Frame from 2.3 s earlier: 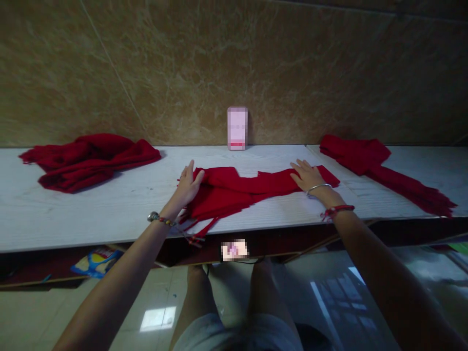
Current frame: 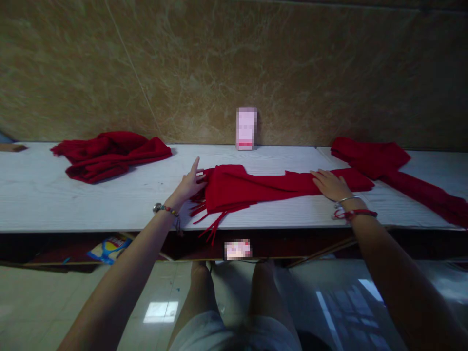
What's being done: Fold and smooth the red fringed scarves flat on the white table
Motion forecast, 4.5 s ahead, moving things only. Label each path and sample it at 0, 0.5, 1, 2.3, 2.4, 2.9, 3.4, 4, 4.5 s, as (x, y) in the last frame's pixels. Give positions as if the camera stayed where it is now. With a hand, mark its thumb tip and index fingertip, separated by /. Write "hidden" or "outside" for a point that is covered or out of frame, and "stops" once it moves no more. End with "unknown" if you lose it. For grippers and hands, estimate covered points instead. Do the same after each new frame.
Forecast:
red fringed scarf: (263, 188) (262, 191) (222, 192) (216, 195) (216, 193) (213, 197) stops
left hand: (206, 184)/(197, 156) (211, 182)/(211, 170) unknown
right hand: (312, 179)/(307, 173) (317, 182)/(310, 175) (309, 183)/(303, 176) (252, 186)/(246, 185) (255, 186)/(248, 186) (256, 194)/(246, 197) (258, 197)/(245, 197) (259, 199)/(244, 198) (260, 202)/(245, 202)

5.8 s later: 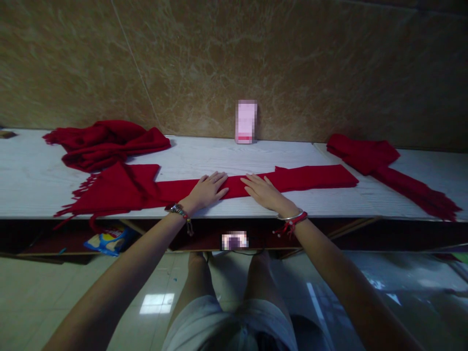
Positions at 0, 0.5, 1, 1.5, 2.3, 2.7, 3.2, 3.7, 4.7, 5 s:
left hand: (227, 188)/(227, 177) (226, 188)/(227, 177) (240, 190)/(240, 179) (255, 182)/(252, 171) (263, 190)/(265, 181) (265, 190)/(265, 181) (266, 195)/(265, 187) (265, 192)/(264, 191) (265, 194)/(264, 194) (268, 194)/(268, 191)
right hand: (246, 188)/(239, 179) (281, 181)/(277, 171) (280, 182)/(273, 173) (289, 178)/(284, 168) (314, 174)/(308, 167) (323, 173)/(319, 166) (291, 188)/(281, 183) (302, 186)/(288, 181) (303, 188)/(290, 185) (302, 188)/(291, 188)

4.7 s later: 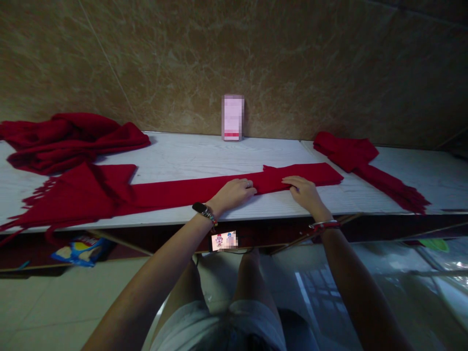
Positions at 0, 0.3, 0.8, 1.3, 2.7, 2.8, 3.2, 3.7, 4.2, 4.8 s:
red fringed scarf: (192, 192) (192, 191) (192, 192) (192, 192) (197, 191) (197, 191) (207, 185) (210, 186) (202, 186) (208, 186)
left hand: (253, 194)/(252, 194) (256, 194)/(256, 191) (248, 187)/(248, 178) (248, 187)/(248, 178) (209, 186)/(204, 177) (206, 186)/(202, 176) (208, 182)/(207, 172) (204, 184)/(203, 173) (179, 174)/(170, 166) (135, 176)/(130, 168)
right hand: (291, 186)/(278, 184) (289, 187)/(279, 188) (261, 184)/(255, 175) (293, 171)/(287, 163) (284, 174)/(280, 167) (287, 176)/(282, 169) (294, 183)/(291, 174) (237, 190)/(230, 180) (231, 189)/(224, 179) (232, 189)/(225, 180)

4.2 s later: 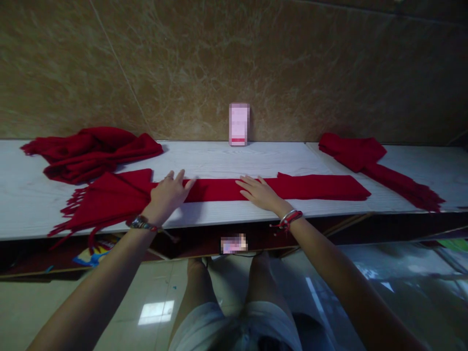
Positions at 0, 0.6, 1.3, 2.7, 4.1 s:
left hand: (192, 180)/(183, 172) (152, 182)/(146, 175) (145, 194)/(154, 192) (153, 202)/(163, 200) (193, 190)/(194, 180)
right hand: (240, 192)/(234, 183) (241, 192)/(234, 183) (230, 200)/(223, 191) (224, 199)/(218, 199) (217, 195)/(214, 182)

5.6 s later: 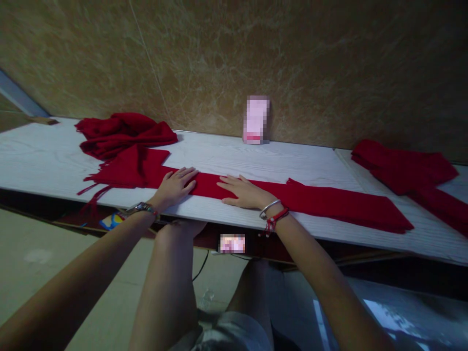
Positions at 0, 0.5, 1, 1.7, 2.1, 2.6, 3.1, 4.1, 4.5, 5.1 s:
red fringed scarf: (218, 186) (216, 186) (216, 186) (216, 186) (214, 186) (215, 186) (219, 188) (208, 186) (205, 186) (202, 185)
left hand: (194, 181)/(197, 172) (203, 192)/(207, 183) (200, 189)/(206, 189) (197, 190)/(201, 192) (197, 191)/(201, 194) (198, 191)/(200, 196) (216, 191)/(221, 179) (243, 190)/(249, 179) (242, 190)/(247, 181) (245, 195)/(249, 182)
right hand: (221, 201)/(215, 184) (225, 201)/(217, 193) (232, 198)/(223, 195) (234, 198)/(229, 201) (234, 199)/(231, 204) (231, 202)/(229, 203) (235, 199)/(232, 185) (276, 198)/(273, 184) (295, 200)/(293, 186) (274, 201)/(272, 188)

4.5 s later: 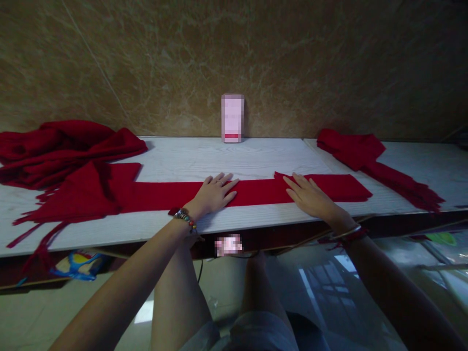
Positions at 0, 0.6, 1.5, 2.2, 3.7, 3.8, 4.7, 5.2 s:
red fringed scarf: (194, 195) (190, 195) (191, 194) (190, 194) (187, 193) (188, 193) (247, 184) (236, 179)
left hand: (235, 192)/(237, 181) (239, 197)/(239, 182) (240, 189)/(245, 176) (234, 182)/(234, 174) (244, 176)/(246, 174) (244, 173)/(246, 172) (320, 181)/(318, 160) (276, 179)/(284, 168)
right hand: (285, 191)/(280, 179) (267, 196)/(262, 185) (305, 189)/(311, 176) (290, 177)/(291, 166) (255, 192)/(251, 196) (255, 189)/(252, 193) (348, 166)/(338, 162) (319, 176)/(307, 167)

